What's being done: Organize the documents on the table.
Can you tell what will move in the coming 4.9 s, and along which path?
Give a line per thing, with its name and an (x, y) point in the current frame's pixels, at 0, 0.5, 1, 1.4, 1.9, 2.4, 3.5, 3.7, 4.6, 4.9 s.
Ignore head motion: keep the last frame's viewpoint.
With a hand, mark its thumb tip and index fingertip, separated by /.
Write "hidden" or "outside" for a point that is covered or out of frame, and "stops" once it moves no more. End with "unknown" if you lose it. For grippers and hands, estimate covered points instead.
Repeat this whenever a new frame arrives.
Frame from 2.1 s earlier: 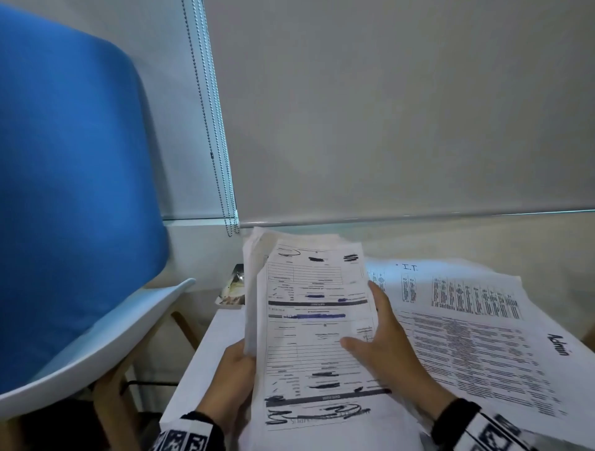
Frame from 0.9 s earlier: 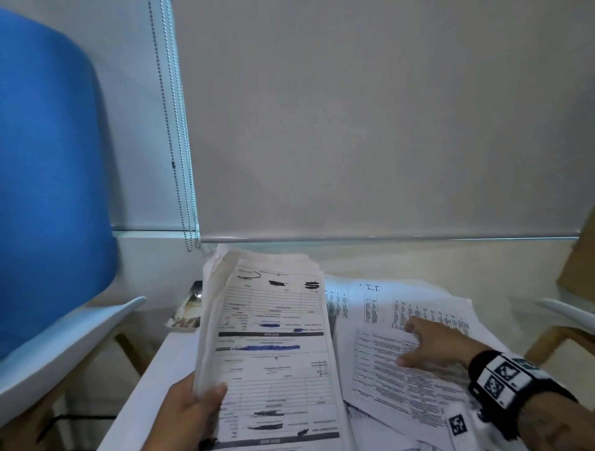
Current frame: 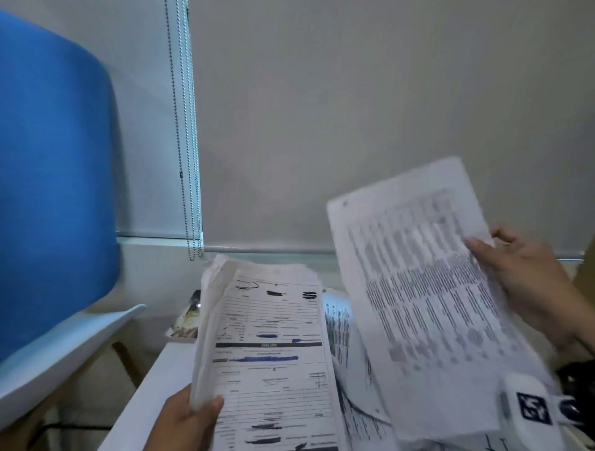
thick stack of documents: (265, 367) (259, 372) (257, 374) (261, 385) (270, 385) (271, 388) (264, 387) (270, 395) (277, 399) (276, 397)
printed table sheet marked Admin: (423, 293) (273, 398) (263, 401) (267, 406) (270, 406) (272, 410) hidden hidden hidden hidden
printed table sheet marked I.T: (437, 362) (437, 362) (437, 362) (437, 362) (437, 362) (438, 363) (279, 408) (288, 415) (275, 418) (270, 416)
printed table sheet marked I.T.: (373, 347) (373, 347) (373, 347) (373, 347) (373, 347) (373, 347) (373, 347) (373, 347) (432, 363) (441, 365)
left hand: (229, 396)/(232, 382) (219, 396)/(232, 386) (202, 364)/(214, 367) (214, 373)/(231, 378) (224, 403)/(227, 377) (225, 403)/(229, 374) (215, 388)/(227, 378) (220, 374)/(225, 377) (231, 402)/(225, 382) (229, 405)/(225, 383)
right hand: (466, 236)/(467, 238) (315, 360)/(331, 376) (311, 367)/(327, 382) (310, 374)/(327, 385) (375, 343)/(390, 341) (429, 390)/(478, 342) (316, 416)/(308, 391) (311, 421)/(306, 390) unknown

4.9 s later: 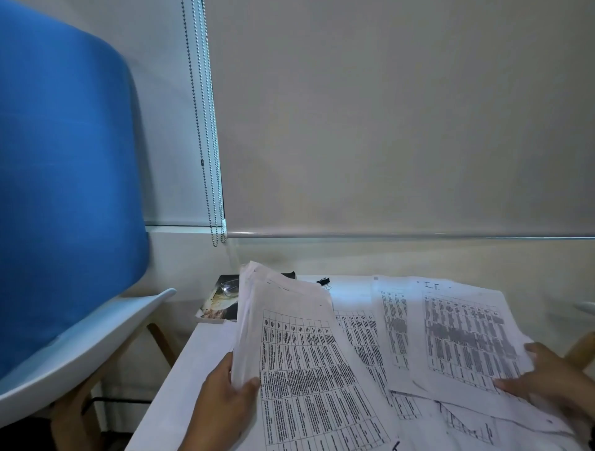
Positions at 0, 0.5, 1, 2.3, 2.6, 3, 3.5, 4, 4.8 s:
thick stack of documents: (305, 372) (305, 371) (288, 367) (308, 368) (305, 365) (305, 366) (279, 367) (296, 365) (344, 262)
printed table sheet marked I.T.: (470, 342) (428, 287) (311, 352) (305, 366) (303, 366) (305, 365) (263, 362) hidden hidden
printed table sheet marked Admin: (395, 327) (395, 327) (395, 327) (445, 335) (454, 335) (448, 289) (329, 326) (298, 365) (327, 273)
left hand: (260, 378)/(256, 358) (261, 375)/(259, 356) (263, 361)/(262, 355) (264, 378)/(259, 361) (264, 379)/(258, 359) (266, 378)/(258, 359) (262, 378)/(256, 357) (268, 373)/(257, 355) (280, 305)/(284, 284)
right hand: (495, 398)/(526, 364) (468, 305)/(453, 297) (357, 392)/(346, 366) (475, 381)/(520, 364) (494, 382)/(520, 382) (484, 302)/(479, 300) (376, 370)/(371, 357) (340, 414)/(357, 405) (381, 286)/(383, 286)

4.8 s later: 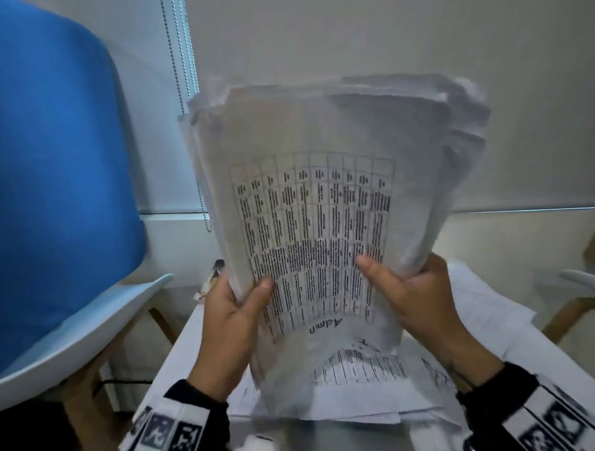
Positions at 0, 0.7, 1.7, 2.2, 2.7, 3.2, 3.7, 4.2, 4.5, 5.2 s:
thick stack of documents: (325, 237) (286, 315) (293, 336) (289, 335) (281, 330) (290, 346) (298, 348) (297, 348) (297, 348) (287, 348)
printed table sheet marked Admin: (316, 251) (288, 310) (290, 334) (288, 333) (288, 265) hidden hidden hidden hidden hidden
sheet with faint text: (488, 312) (488, 312) (456, 318) (508, 262) (282, 333) (293, 342) (301, 347) (302, 345) (300, 343) (279, 342)
printed table sheet marked ADMIN in capitals: (363, 370) (363, 370) (363, 370) (363, 370) (363, 370) (363, 370) (363, 370) (363, 370) (376, 337) (374, 245)
left hand: (267, 280)/(270, 261) (257, 325)/(260, 328) (255, 349)/(259, 343) (256, 348)/(260, 343) (248, 336)/(262, 341) (275, 345)/(257, 332) (275, 354)/(259, 334) (275, 353)/(259, 333) (274, 353)/(259, 334) (271, 350)/(261, 332)
right hand: (361, 258)/(362, 258) (399, 321)/(396, 291) (482, 359)/(518, 382) (568, 246)/(563, 258) (350, 366)/(328, 349) (339, 388)/(320, 366) (401, 360)/(408, 351) (412, 373)/(425, 331) (385, 366)/(377, 354) (400, 285)/(394, 273)

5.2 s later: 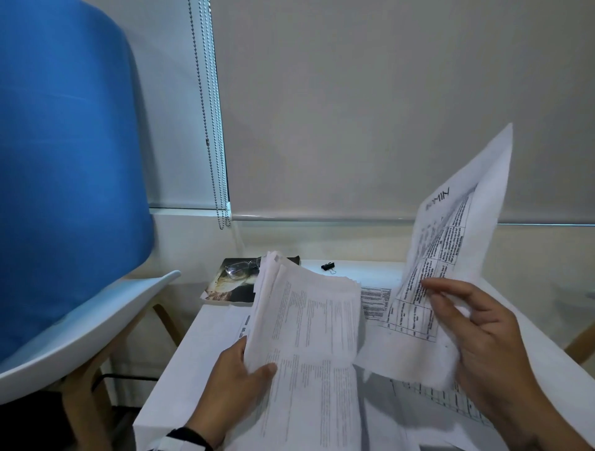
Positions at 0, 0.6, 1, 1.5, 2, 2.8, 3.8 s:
thick stack of documents: (299, 358) (297, 355) (296, 355) (315, 355) (321, 353) (316, 335) (305, 348)
printed table sheet marked ADMIN in capitals: (442, 260) (334, 334) (354, 305) (340, 359) (331, 353) (335, 338) hidden
printed table sheet marked I.T.: (446, 395) (446, 395) (446, 395) (446, 395) (457, 355) (478, 316) (353, 334)
left hand: (282, 359)/(272, 339) (262, 357)/(280, 352) (268, 352)/(278, 346) (281, 353)/(277, 345) (276, 359)/(272, 340) (281, 348)/(264, 323) (269, 347)/(269, 337)
right hand: (435, 301)/(426, 287) (382, 370)/(360, 346) (402, 342)/(392, 304) (357, 412)/(354, 352) (486, 399)/(528, 351) (521, 325)/(506, 312) (402, 357)/(394, 333)

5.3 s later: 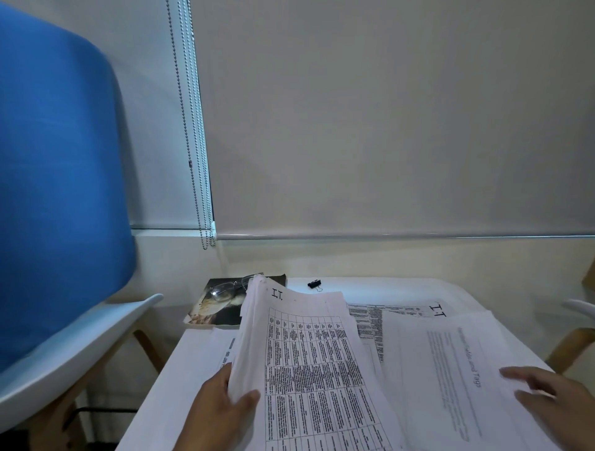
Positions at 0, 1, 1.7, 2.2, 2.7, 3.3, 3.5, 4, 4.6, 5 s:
thick stack of documents: (307, 374) (269, 372) (284, 355) (283, 349) (287, 360) (291, 368) (292, 370) (292, 372) (305, 363) (361, 330)
printed table sheet marked I.T.: (314, 377) (268, 363) (266, 274) (270, 270) (270, 280) (273, 289) (273, 293) (259, 295) (261, 262) hidden
sheet titled Variable Fields and Tags: (456, 381) (350, 359) (288, 360) (288, 352) (286, 364) (294, 373) (295, 377) (244, 355) (236, 335) (259, 287)
gate pass form with dark bars: (372, 358) (372, 358) (372, 358) (382, 363) (426, 375) (447, 324) (448, 316) (341, 386) (330, 383) (426, 352)
left hand: (260, 386)/(252, 366) (257, 383)/(260, 368) (237, 378)/(229, 361) (251, 387)/(236, 365) (242, 378)/(232, 365) (247, 384)/(236, 370) (247, 381)/(237, 369) (241, 382)/(241, 374) (257, 385)/(247, 357) (288, 356)/(286, 327)
right hand: (521, 408)/(503, 386) (410, 366)/(404, 340) (386, 363)/(383, 345) (360, 359)/(364, 354) (491, 400)/(482, 392) (509, 362)/(504, 368) (501, 376)/(496, 380) outside/(368, 433) (383, 394)/(382, 377) (419, 321)/(411, 299)

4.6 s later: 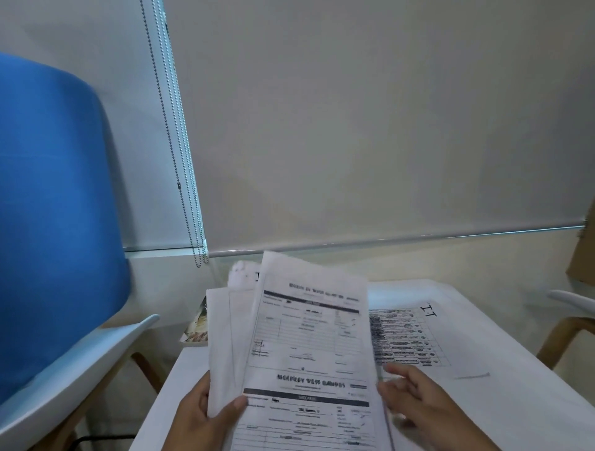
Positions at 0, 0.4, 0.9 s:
thick stack of documents: (297, 372) (345, 335) (336, 326)
sheet titled Variable Fields and Tags: (228, 349) (242, 301) hidden
gate pass form with dark bars: (309, 386) (357, 343) (346, 341)
left hand: (252, 397)/(242, 370) (278, 366)/(274, 337) (294, 331)/(289, 305)
right hand: (373, 395)/(373, 379) (396, 323)/(391, 302) (387, 316)/(381, 292)

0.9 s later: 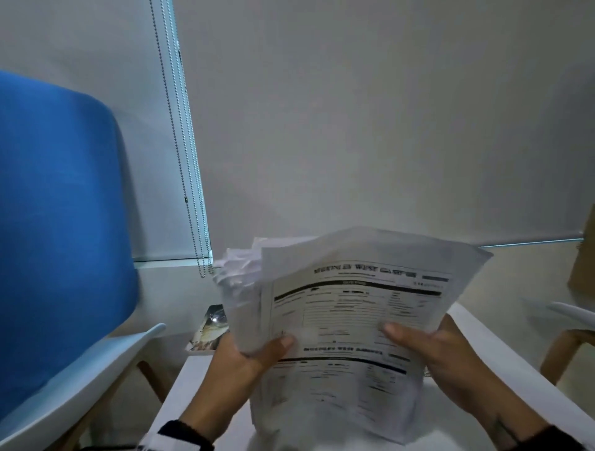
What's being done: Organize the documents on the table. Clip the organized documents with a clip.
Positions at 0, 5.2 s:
thick stack of documents: (335, 335) (299, 398)
gate pass form with dark bars: (344, 349) (307, 413)
left hand: (295, 339)/(291, 315) (255, 394)/(244, 391)
right hand: (383, 325)/(377, 302) (362, 348)/(353, 355)

